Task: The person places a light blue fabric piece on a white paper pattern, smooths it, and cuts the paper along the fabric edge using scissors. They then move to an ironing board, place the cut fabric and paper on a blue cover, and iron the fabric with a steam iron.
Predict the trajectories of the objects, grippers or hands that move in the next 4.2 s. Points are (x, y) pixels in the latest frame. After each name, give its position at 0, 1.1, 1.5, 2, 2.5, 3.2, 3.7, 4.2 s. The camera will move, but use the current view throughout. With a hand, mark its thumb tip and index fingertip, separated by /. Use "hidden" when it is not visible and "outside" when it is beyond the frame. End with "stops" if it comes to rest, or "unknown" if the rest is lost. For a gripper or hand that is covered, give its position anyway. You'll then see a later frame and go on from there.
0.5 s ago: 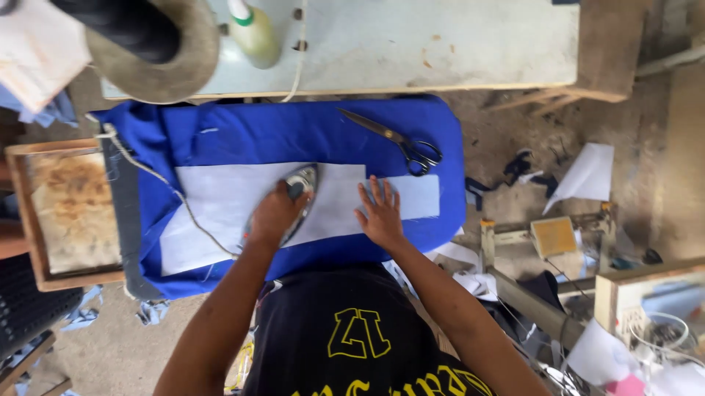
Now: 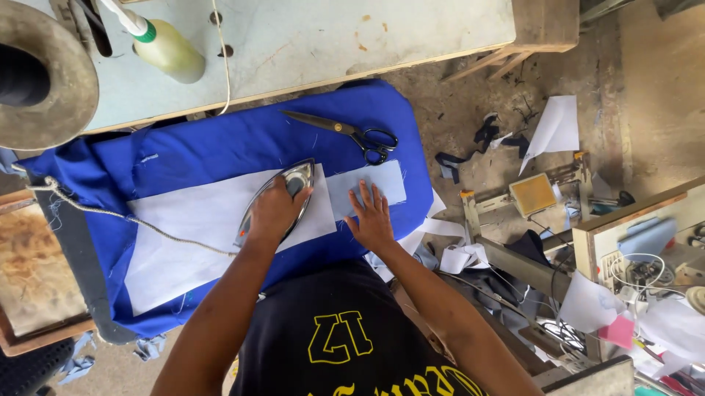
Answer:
metal steam iron: (282, 202) (250, 240) (162, 273) (177, 263) (262, 231) (178, 266) (161, 266) (206, 243)
left hand: (309, 189)/(283, 185) (295, 239)/(272, 221) (190, 260)/(171, 249) (212, 254)/(192, 239) (307, 232)/(287, 213) (199, 249)/(176, 243) (182, 246)/(162, 242) (243, 233)/(218, 219)
right hand: (345, 216)/(348, 190) (328, 232)/(326, 211) (300, 242)/(304, 219) (307, 242)/(308, 222) (341, 225)/(341, 216) (269, 212)/(280, 181) (274, 213)/(286, 183) (317, 231)/(327, 207)

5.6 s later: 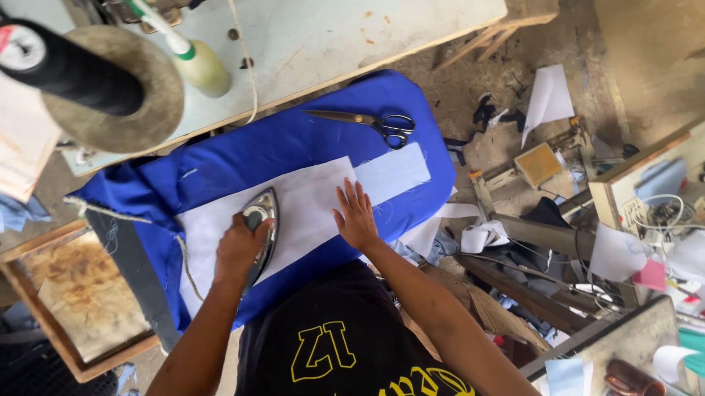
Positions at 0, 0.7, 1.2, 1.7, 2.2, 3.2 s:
metal steam iron: (254, 236) (177, 269) (255, 242) (298, 228) (323, 217) (107, 329)
left hand: (269, 219)/(243, 220) (177, 243)/(158, 261) (288, 231)/(261, 223) (337, 225)/(314, 210) (366, 215)/(341, 201) (92, 295)/(86, 319)
right hand: (332, 210)/(335, 187) (323, 208)/(328, 180) (358, 212)/(368, 187) (371, 219)/(385, 196) (375, 222)/(386, 199) (309, 227)/(315, 199)

